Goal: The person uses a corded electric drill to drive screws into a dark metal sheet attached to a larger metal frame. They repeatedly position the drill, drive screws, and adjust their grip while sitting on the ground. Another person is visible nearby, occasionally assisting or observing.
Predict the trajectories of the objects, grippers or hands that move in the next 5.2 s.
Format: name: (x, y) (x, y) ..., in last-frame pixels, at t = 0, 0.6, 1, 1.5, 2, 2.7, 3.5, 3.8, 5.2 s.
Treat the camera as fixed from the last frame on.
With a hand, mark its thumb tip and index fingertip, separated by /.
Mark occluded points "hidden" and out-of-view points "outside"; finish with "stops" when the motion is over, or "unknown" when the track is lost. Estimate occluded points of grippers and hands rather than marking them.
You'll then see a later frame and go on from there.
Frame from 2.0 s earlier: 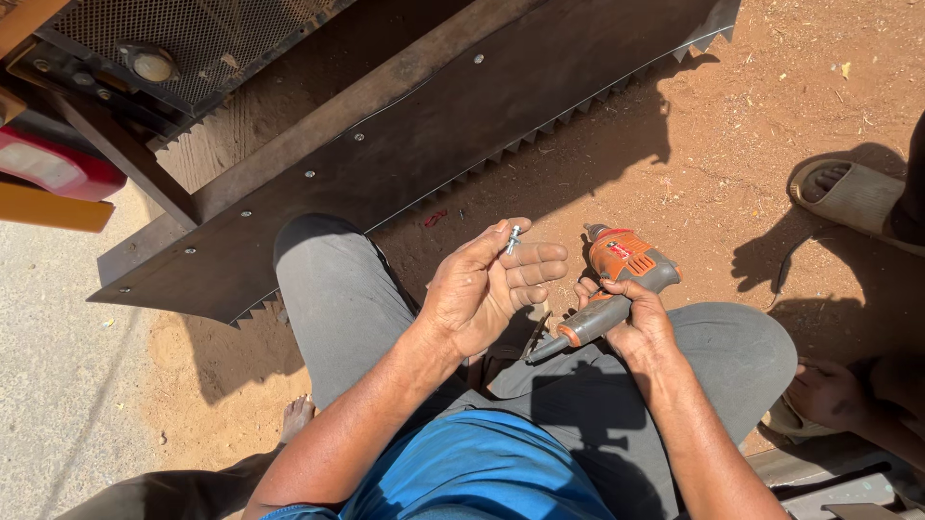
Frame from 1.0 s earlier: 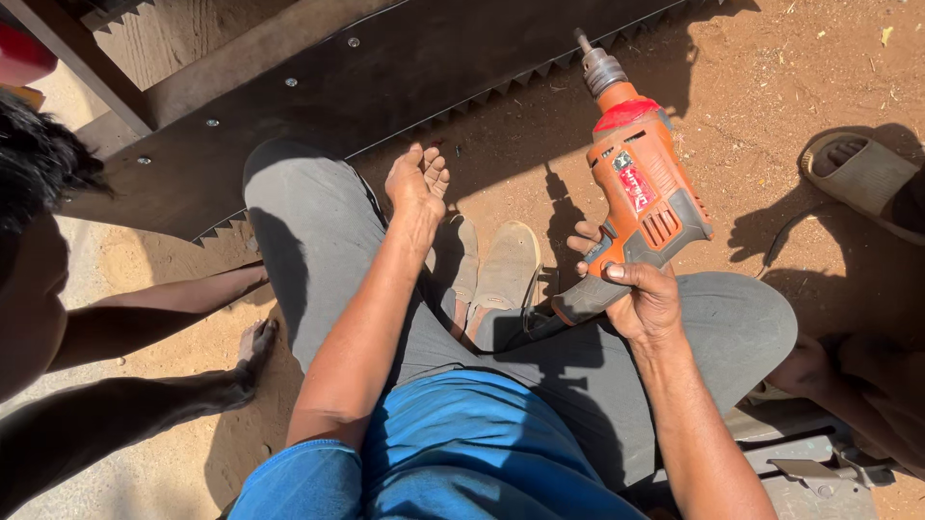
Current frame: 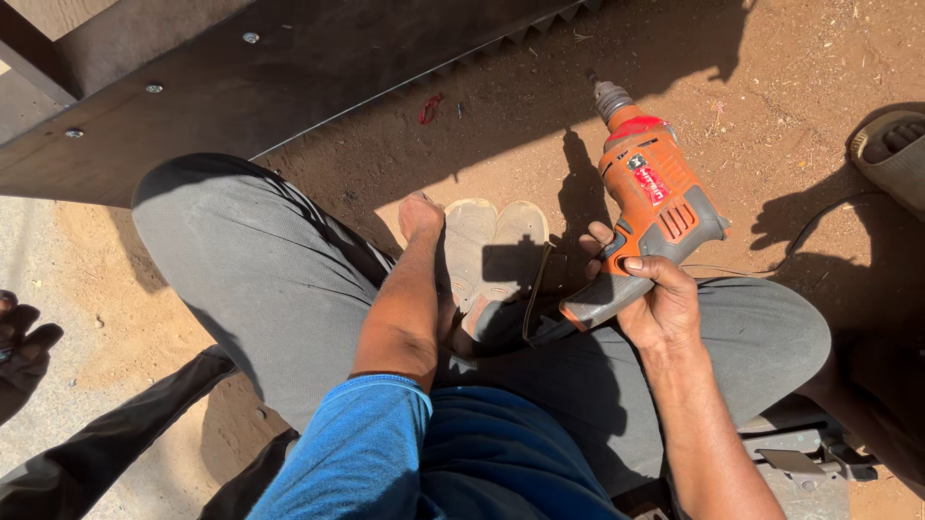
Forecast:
orange corded electric drill: (650, 191) (623, 238) (627, 279) (636, 303) (633, 297) (599, 267) (617, 280) (630, 270) (636, 278)
small silver screw with washer: hidden (502, 55) (486, 51) (493, 48) (498, 53) (482, 38) (471, 28) (468, 12) (484, 35)
left hand: (437, 208)/(428, 208) (487, 54)/(487, 44) (470, 54)/(470, 41) (481, 58)/(484, 48) (485, 62)/(490, 52) (467, 57)/(471, 42) (451, 50)/(458, 40) (400, 43)/(439, 26) (442, 43)/(449, 11)
right hand: (631, 263)/(621, 214) (611, 363)/(596, 279) (619, 410)/(604, 309) (626, 432)/(607, 332) (614, 418)/(606, 322) (588, 357)/(605, 314) (593, 389)/(588, 308) (626, 382)/(592, 305) (630, 391)/(601, 306)

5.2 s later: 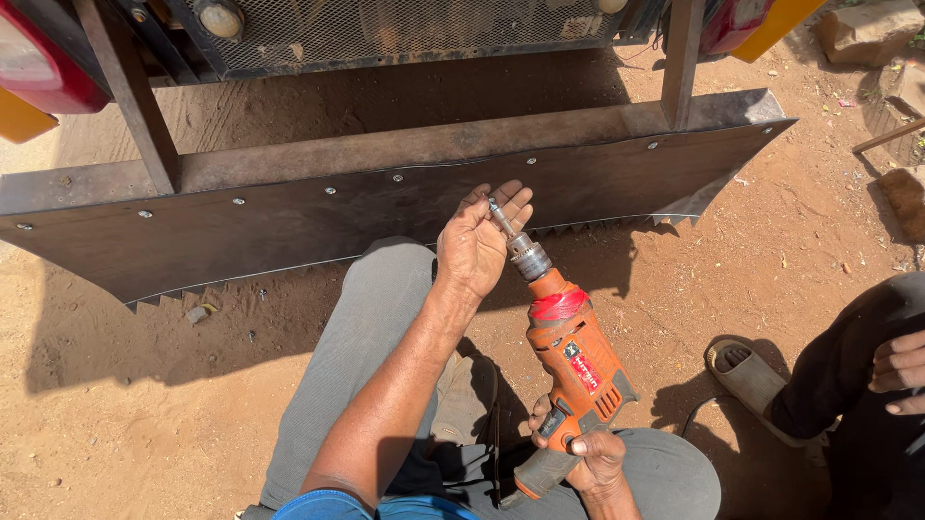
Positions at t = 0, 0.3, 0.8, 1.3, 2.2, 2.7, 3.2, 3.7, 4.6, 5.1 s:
orange corded electric drill: (574, 358) (573, 361) (575, 364) (540, 351) (506, 291) (495, 295) (495, 298) (491, 236) (604, 344) (616, 356)
small silver screw with washer: (493, 205) (492, 206) (493, 206) (480, 210) (473, 187) (473, 181) (469, 181) (419, 174) hidden hidden
left hand: (483, 200)/(488, 187) (483, 201)/(494, 193) (485, 192)/(499, 196) (471, 207)/(494, 209) (464, 184)/(482, 186) (500, 257)/(495, 272) (514, 265)/(503, 263) (509, 209)/(490, 206) (241, 310)/(241, 304) (253, 328)/(250, 339)
right hand: (576, 441)/(549, 385) (575, 444)/(550, 387) (571, 447)/(550, 390) (529, 431)/(536, 395) (502, 359)/(530, 300) (491, 344)/(528, 298) (491, 356)/(524, 307) (488, 292)/(518, 256) (597, 358)/(601, 339) unknown

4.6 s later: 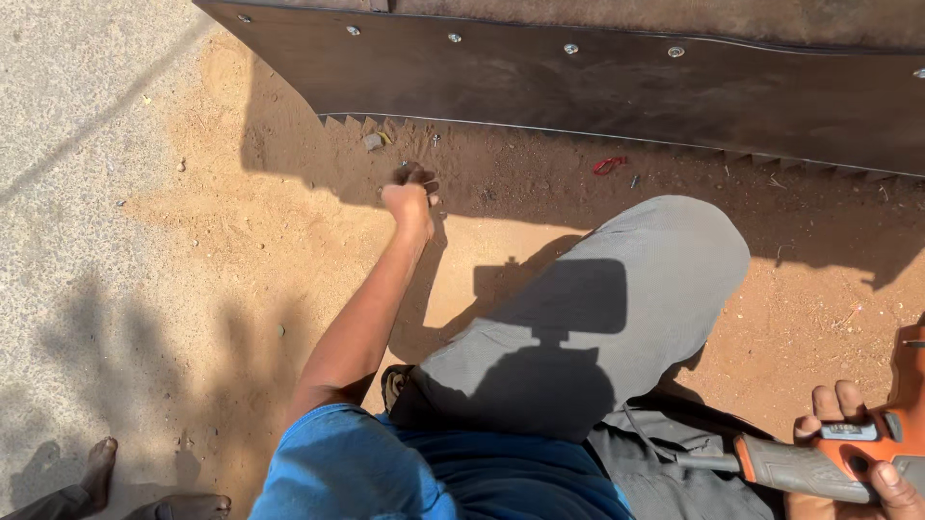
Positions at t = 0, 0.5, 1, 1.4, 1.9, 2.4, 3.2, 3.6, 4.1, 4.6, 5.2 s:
orange corded electric drill: (889, 441) (876, 439) (865, 438) (904, 422) (917, 500) outside (906, 499) (879, 453) (784, 343) stops
small silver screw with washer: hidden hidden hidden (650, 166) (765, 185) (784, 194) (807, 207) (794, 178) (790, 130) (793, 131) (808, 131)
left hand: (419, 173)/(420, 166) (417, 175)/(411, 186) (431, 188)/(430, 184) (702, 185)/(710, 162) (807, 189)/(812, 173) (816, 211)/(818, 182) (843, 219)/(855, 208) (804, 189)/(815, 190) (793, 134)/(822, 142) (799, 135)/(823, 138) (817, 156)/(828, 177)

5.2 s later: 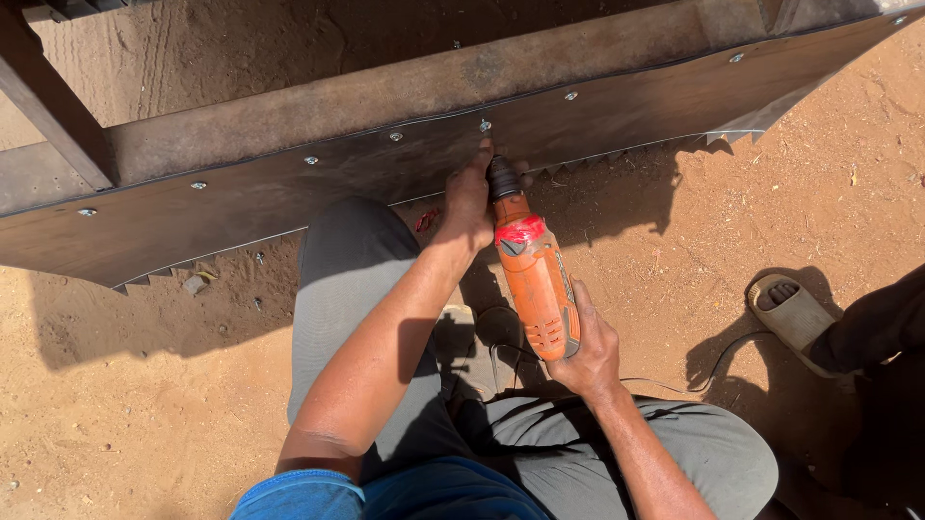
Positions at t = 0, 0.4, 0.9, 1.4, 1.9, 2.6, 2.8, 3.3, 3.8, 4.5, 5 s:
left hand: (482, 144)/(501, 153) (532, 212)/(534, 227) (532, 222)/(534, 219) (534, 222)/(537, 221) (528, 224)/(540, 224) (524, 220)/(546, 216) (525, 221)/(545, 219) (518, 221)/(545, 220) (520, 215)/(547, 216) (524, 223)/(550, 220) (526, 222)/(549, 222)
right hand: (543, 330)/(580, 279) (529, 339)/(573, 276) (529, 340)/(575, 280) (532, 343)/(577, 281) (532, 345)/(579, 280) (541, 344)/(580, 276) (546, 349)/(583, 280) (549, 345)/(583, 279) (544, 347)/(584, 282) stops

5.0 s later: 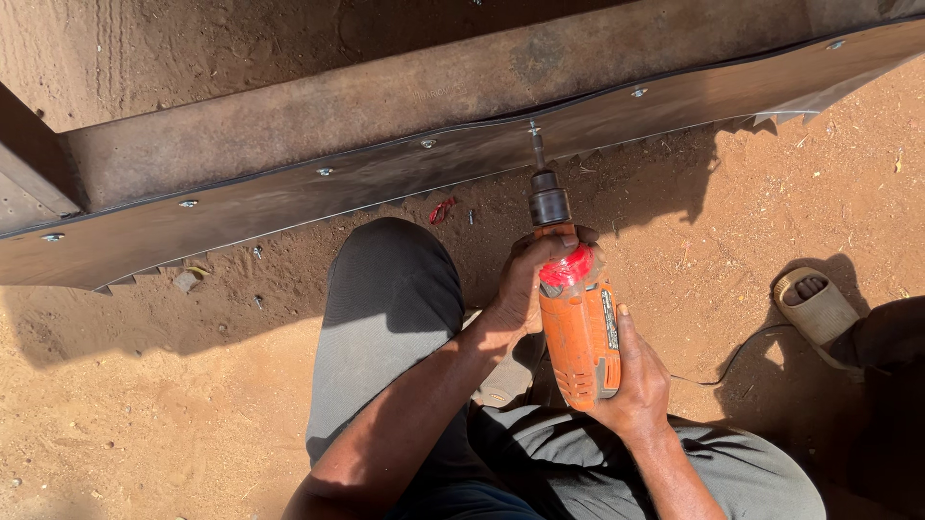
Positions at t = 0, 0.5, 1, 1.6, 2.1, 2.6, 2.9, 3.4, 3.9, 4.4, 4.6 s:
left hand: (569, 244)/(591, 237) (564, 239)/(589, 235) (564, 243)/(591, 236) (568, 226)/(581, 233) (572, 226)/(580, 227) (575, 223)/(591, 228) (571, 223)/(591, 225) (564, 221)/(586, 218) (565, 223)/(589, 221) (577, 229)/(588, 229) (575, 229)/(584, 232)
right hand: (565, 369)/(626, 306) (571, 370)/(629, 309) (572, 370)/(632, 308) (571, 366)/(629, 307) (573, 368)/(633, 308) (577, 365)/(638, 303) stops

